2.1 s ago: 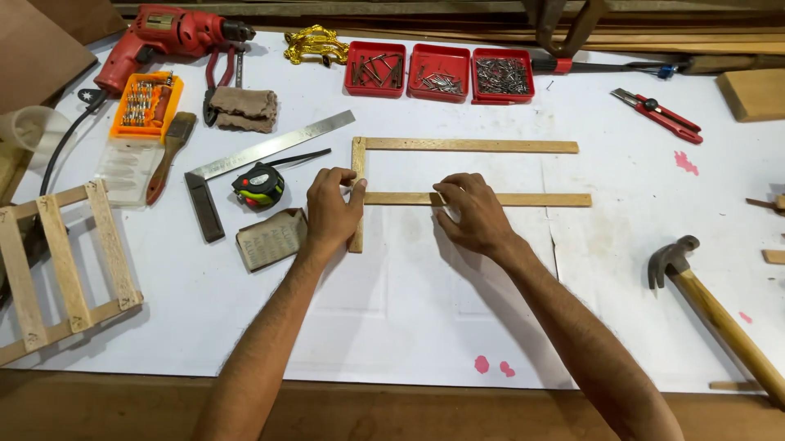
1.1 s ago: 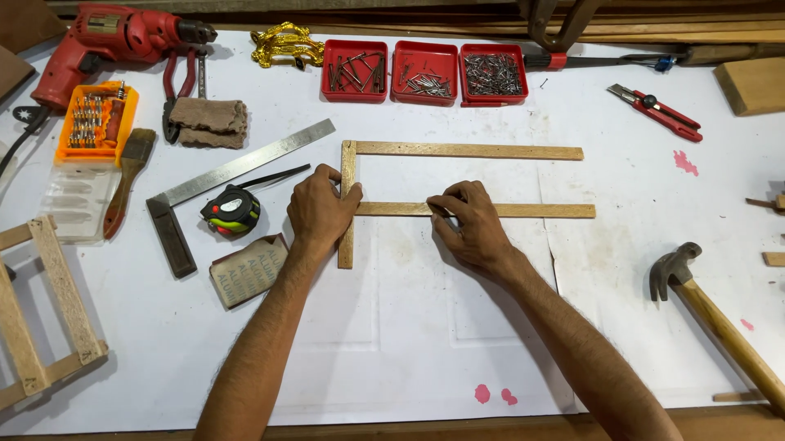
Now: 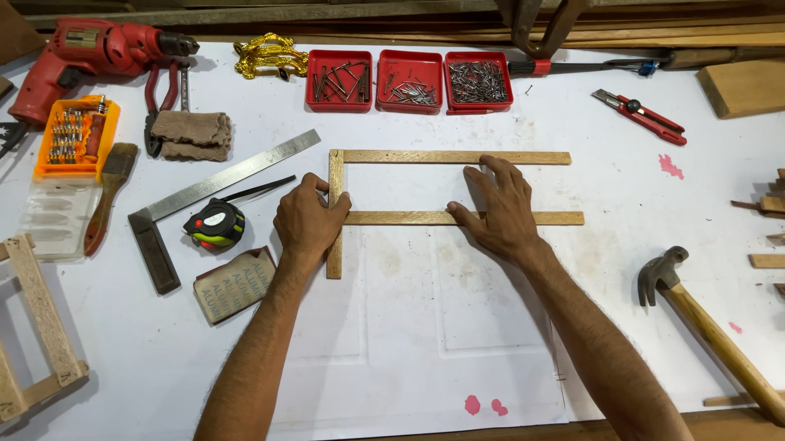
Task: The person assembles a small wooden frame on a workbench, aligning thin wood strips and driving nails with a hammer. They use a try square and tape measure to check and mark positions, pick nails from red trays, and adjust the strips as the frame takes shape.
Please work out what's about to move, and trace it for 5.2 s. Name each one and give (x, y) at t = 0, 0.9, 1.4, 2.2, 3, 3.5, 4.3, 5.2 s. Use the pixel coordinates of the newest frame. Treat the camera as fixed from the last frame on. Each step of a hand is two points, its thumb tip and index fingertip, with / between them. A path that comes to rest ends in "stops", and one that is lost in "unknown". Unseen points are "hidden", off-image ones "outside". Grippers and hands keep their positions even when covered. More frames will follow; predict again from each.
short wood strip with a dark side: hidden hidden hidden outside outside outside (501, 175) (426, 255)
left hand: (347, 200)/(326, 194) (381, 180)/(368, 174) (676, 236)/(667, 219) (773, 248)/(763, 228) (780, 206)/(762, 205) (782, 156)/(763, 169) (467, 110)/(460, 152) (406, 251)/(394, 249)
right hand: (450, 209)/(469, 172) (507, 218)/(525, 183) (728, 287)/(754, 257) outside outside outside (548, 205)/(530, 192) (451, 259)/(457, 251)

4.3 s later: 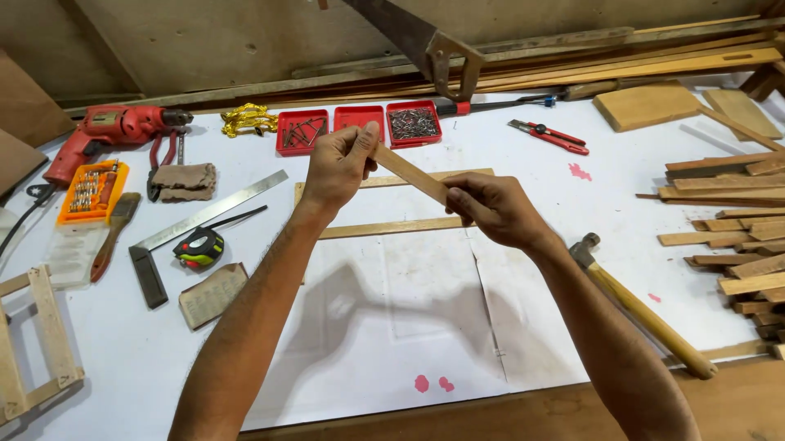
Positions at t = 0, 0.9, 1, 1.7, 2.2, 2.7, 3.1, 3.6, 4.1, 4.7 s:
short wood strip with a dark side: (411, 174) (380, 262) (382, 261) (398, 259) stops
black and green tape measure: (199, 249) (199, 249) (199, 249) (199, 249) (194, 241) (204, 213) (329, 205) (457, 220) (477, 247) (473, 248)
left hand: (373, 125)/(378, 159) (363, 258)/(354, 258) (364, 257)/(355, 258) (226, 247)/(211, 236) (209, 256)/(183, 244) (224, 233)/(194, 206) (351, 227)/(337, 197) (381, 233)/(377, 226) (361, 247)/(356, 242) (359, 250)/(352, 245)
right hand: (449, 193)/(439, 188) (401, 262)/(407, 257) (403, 262)/(408, 256) (272, 252)/(273, 236) (206, 255)/(203, 228) (228, 248)/(210, 193) (330, 236)/(311, 175) (438, 232)/(440, 215) (465, 264)/(468, 248) (460, 264)/(462, 249)

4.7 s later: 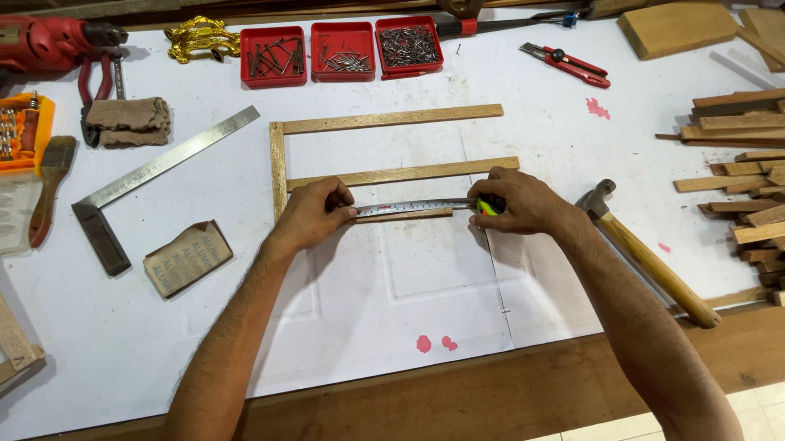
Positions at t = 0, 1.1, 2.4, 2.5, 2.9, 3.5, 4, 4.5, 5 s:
short wood strip with a dark side: (402, 216) (402, 216) (402, 216) (402, 216) (375, 217) (422, 211) (491, 172) (513, 162) (507, 159)
black and green tape measure: (488, 205) (259, 242) (162, 217) stops
left hand: (356, 212)/(347, 206) (219, 253)/(210, 244) (229, 199)/(216, 180) (265, 199)/(255, 177) (358, 233)/(350, 221) (398, 187)/(390, 157) (448, 170)/(445, 153) (482, 161)/(481, 142) (484, 158)/(482, 141)
right hand: (473, 224)/(475, 205) (266, 279)/(253, 230) (276, 182)/(265, 163) (308, 181)/(299, 165) (401, 217)/(393, 207) (424, 217)/(424, 212) (494, 159)/(491, 156) (519, 149)/(514, 152) (511, 148)/(509, 152)

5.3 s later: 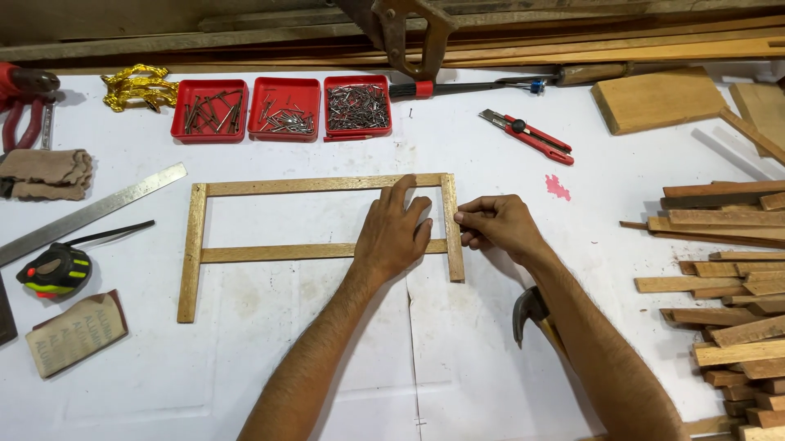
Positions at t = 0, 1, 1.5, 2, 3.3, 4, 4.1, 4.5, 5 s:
short wood strip with a dark side: (453, 228) (452, 228) (453, 228) (453, 229) (663, 279) (743, 318) (746, 313) (730, 304) (730, 304)
left hand: (427, 223)/(424, 204) (427, 226)/(423, 205) (428, 226)/(425, 206) (429, 226)/(425, 206) (679, 304)/(674, 259) (738, 326)/(725, 292) (730, 308)/(719, 279) (710, 288)/(707, 267) (711, 281)/(706, 273)
right hand: (459, 214)/(458, 215) (460, 215)/(461, 216) (461, 216)/(462, 216) (459, 215)/(460, 218) (691, 268)/(682, 280) outside outside (750, 309)/(769, 291) (765, 295)/(768, 292)

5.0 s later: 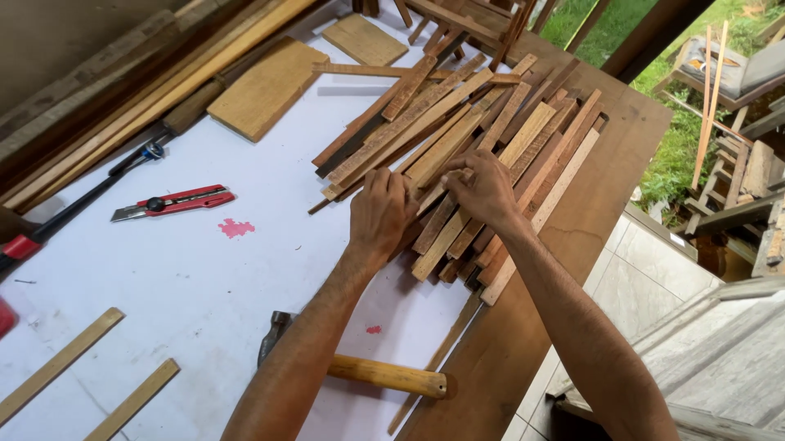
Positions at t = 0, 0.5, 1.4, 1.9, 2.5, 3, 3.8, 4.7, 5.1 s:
short pale wood strip: (443, 149) (398, 163) (172, 350) (195, 350) (191, 342) stops
left hand: (410, 193)/(401, 192) (370, 250)/(347, 230) (127, 404)/(108, 381) (153, 351)/(138, 340) (169, 347)/(137, 320) (169, 349)/(138, 322) (174, 350)/(142, 318) (181, 354)/(138, 319) (183, 356)/(137, 320)
right hand: (445, 177)/(448, 171) (390, 178)/(386, 197) (161, 344)/(167, 337) (187, 346)/(196, 326) (183, 338)/(188, 317) (184, 342)/(192, 324) (193, 330)/(206, 322) (210, 339)/(203, 319) (185, 333)/(198, 326)

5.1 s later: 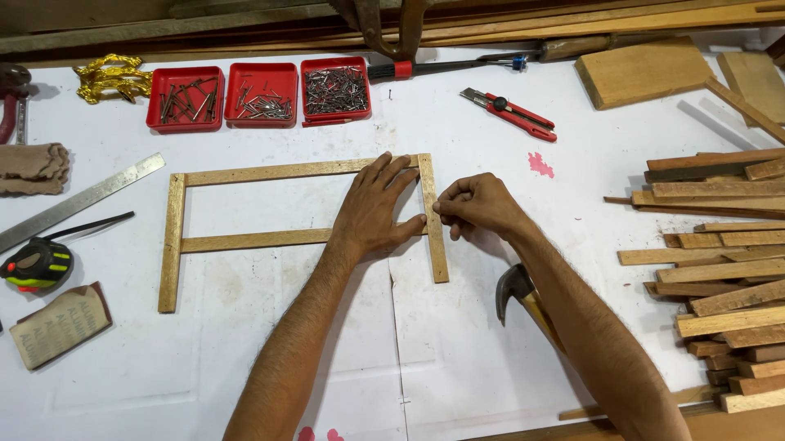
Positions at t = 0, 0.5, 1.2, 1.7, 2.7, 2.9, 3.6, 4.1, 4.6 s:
short pale wood strip: (433, 218) (431, 218) (430, 217) (434, 219) (410, 226) stops
small metal nail: hidden hidden hidden hidden hidden hidden hidden (332, 89) (311, 93)
left hand: (424, 222)/(413, 172) (424, 222)/(412, 171) (424, 220)/(413, 168) (425, 220)/(414, 170) (245, 179)/(237, 156) (276, 140)/(265, 120) (285, 117)/(289, 106) (281, 118)/(288, 106) (297, 95)/(296, 74)
right hand: (438, 207)/(443, 209) (434, 205)/(442, 208) (438, 202)/(441, 206) (442, 201)/(447, 207) (351, 152)/(360, 144) (358, 124)/(364, 117) (330, 102)/(336, 99) (330, 84)/(332, 83) (322, 87)/(326, 66)

